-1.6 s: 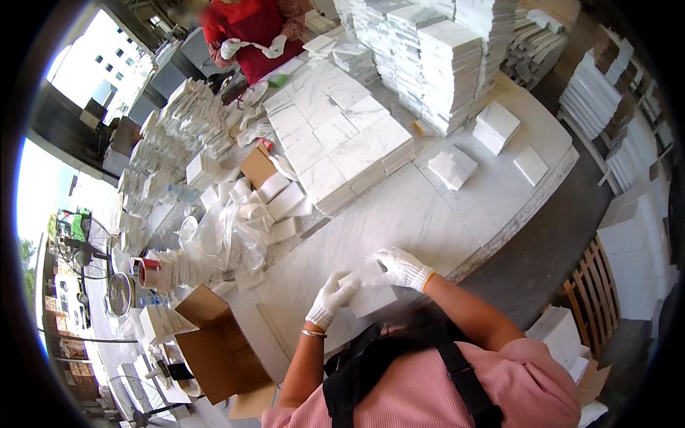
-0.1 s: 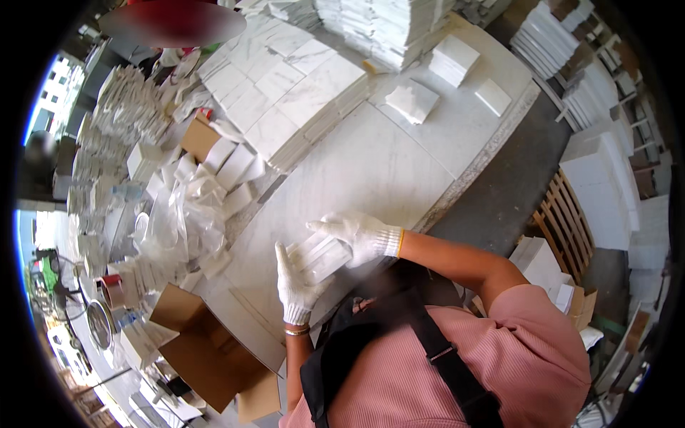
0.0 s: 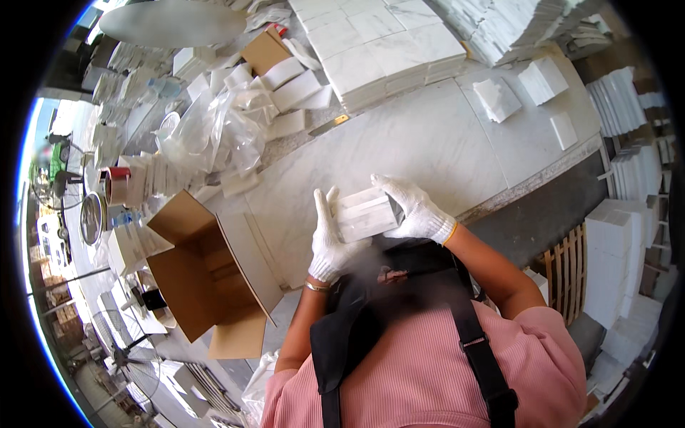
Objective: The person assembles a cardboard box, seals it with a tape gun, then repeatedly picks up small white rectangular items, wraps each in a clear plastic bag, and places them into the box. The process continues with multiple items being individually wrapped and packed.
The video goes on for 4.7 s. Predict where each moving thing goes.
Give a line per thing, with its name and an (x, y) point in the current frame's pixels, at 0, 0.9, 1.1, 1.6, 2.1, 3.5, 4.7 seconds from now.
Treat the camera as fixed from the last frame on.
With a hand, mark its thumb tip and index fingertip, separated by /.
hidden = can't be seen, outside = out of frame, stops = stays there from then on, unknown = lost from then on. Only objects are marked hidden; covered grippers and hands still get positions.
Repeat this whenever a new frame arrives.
plastic-wrapped bundle of marble tiles: (364, 215) (367, 205) (360, 210) (351, 215) (243, 290) (239, 300) (233, 299)
left hand: (370, 238)/(318, 190) (379, 229)/(343, 185) (372, 226)/(340, 183) (335, 281)/(282, 244) (234, 338)/(230, 331) (272, 293)/(266, 284) (241, 305)/(235, 293)
right hand: (384, 228)/(374, 178) (383, 243)/(346, 181) (377, 229)/(342, 178) (380, 213)/(347, 178) (258, 304)/(226, 215) (233, 308)/(226, 277) (221, 287)/(235, 285)

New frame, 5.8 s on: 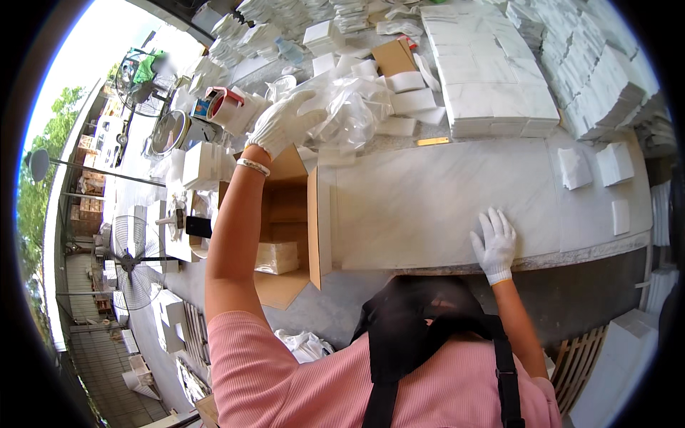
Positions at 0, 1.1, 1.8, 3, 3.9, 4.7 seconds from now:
clear plastic wrapping strip: (337, 112) (353, 126) (401, 179) (465, 199) (398, 141) (508, 193)
left hand: (322, 117)/(309, 98) (345, 97)/(348, 109) (366, 165)/(365, 163) (484, 206)/(474, 196) (245, 43)/(241, 42) (300, 67)/(295, 66)
right hand: (474, 234)/(484, 215) (461, 195)/(463, 182) (453, 157)/(446, 161) (492, 179)/(478, 211) (567, 246)/(559, 249) (574, 275)/(563, 268)

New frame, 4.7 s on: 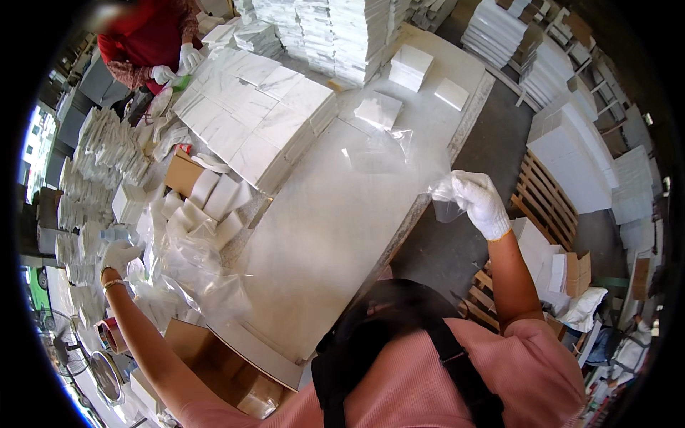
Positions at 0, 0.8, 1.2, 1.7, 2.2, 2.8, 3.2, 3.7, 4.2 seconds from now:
clear plastic wrapping strip: (342, 193) (471, 211) (490, 200) (506, 202) (550, 213) (581, 241) (493, 245) (382, 275) (372, 275)
left hand: (131, 246)/(128, 247) (488, 218)/(515, 177) (508, 179)/(495, 187) (524, 185)/(510, 192) (518, 203)/(517, 190) (532, 222)/(532, 214) (451, 278)/(447, 274) (390, 295)/(387, 293) (384, 280)/(379, 277)
right hand: (454, 184)/(441, 188) (511, 185)/(497, 199) (538, 195)/(528, 216) (509, 213)/(547, 166) (593, 206)/(595, 199) (622, 249)/(632, 231) (528, 222)/(541, 204) (374, 261)/(374, 242) (348, 274)/(348, 253)

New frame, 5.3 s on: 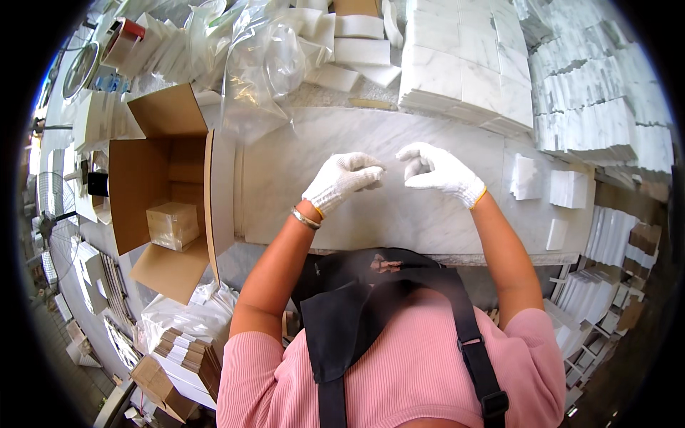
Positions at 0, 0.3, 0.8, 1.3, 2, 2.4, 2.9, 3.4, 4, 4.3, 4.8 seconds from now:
clear plastic wrapping strip: (387, 182) (395, 178) (393, 170) (399, 162) (407, 161) (413, 163) (401, 172) (386, 144) (396, 154) stops
small white marble tiles: hidden hidden hidden hidden outside outside (428, 109) (389, 202) (388, 204) (389, 205) (388, 210)
left hand: (380, 173)/(381, 168) (374, 160)/(374, 165) (377, 139)/(366, 138) (377, 144)/(363, 140) (375, 157)/(363, 147) (379, 153)/(367, 145) (380, 141)/(367, 136) (380, 135)/(367, 131) stops
right hand: (407, 184)/(399, 158) (420, 167)/(416, 148) (421, 149)/(424, 133) (432, 142)/(440, 128) outside outside (443, 121)/(439, 89) (389, 202)/(385, 160) (391, 223)/(375, 176) (391, 226)/(375, 179) (389, 230)/(374, 184)

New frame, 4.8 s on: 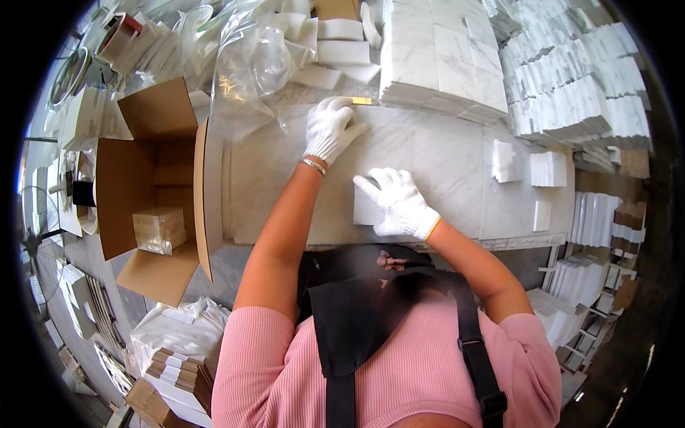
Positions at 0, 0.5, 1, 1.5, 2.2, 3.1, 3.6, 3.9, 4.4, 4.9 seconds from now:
clear plastic wrapping strip: (383, 150) (381, 153) (377, 192) (359, 208) (382, 218) (381, 217) (385, 215) (383, 213) (363, 217) (371, 227)
small white marble tiles: hidden hidden hidden hidden hidden (441, 3) outside (460, 4) (387, 194) (378, 197)
left hand: (362, 127)/(346, 127) (375, 166)/(357, 158) (356, 225)/(348, 217) (341, 228)/(335, 222) (370, 230)/(378, 199) (360, 233)/(377, 213) (361, 230)/(380, 210) (368, 225)/(383, 201) (354, 246)/(363, 221) (353, 239)/(358, 224)
right hand: (379, 223)/(361, 178) (392, 170)/(389, 135) (405, 225)/(408, 218) (362, 223)/(353, 199) (385, 257)/(373, 247) outside (448, 1)/outside (466, 13)/outside (382, 185)/(369, 169) (380, 226)/(369, 167)

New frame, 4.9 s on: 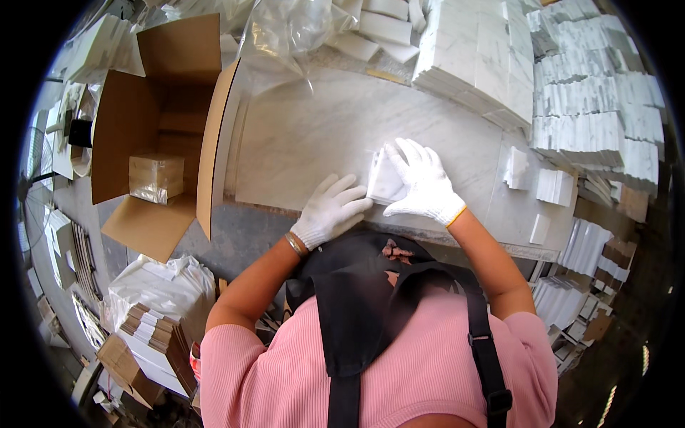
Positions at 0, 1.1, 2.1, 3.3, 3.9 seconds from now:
clear plastic wrapping strip: (380, 207) (376, 240) (364, 238) (409, 131) (398, 127)
left hand: (359, 216)/(368, 201) (337, 247)/(321, 240) (345, 258)/(344, 250) (390, 94)/(397, 104) (384, 100)/(391, 104)
right hand: (388, 207)/(389, 145) (413, 248)/(420, 254) (369, 281)/(372, 282) (446, 127)/(432, 126) (390, 180)/(400, 144)

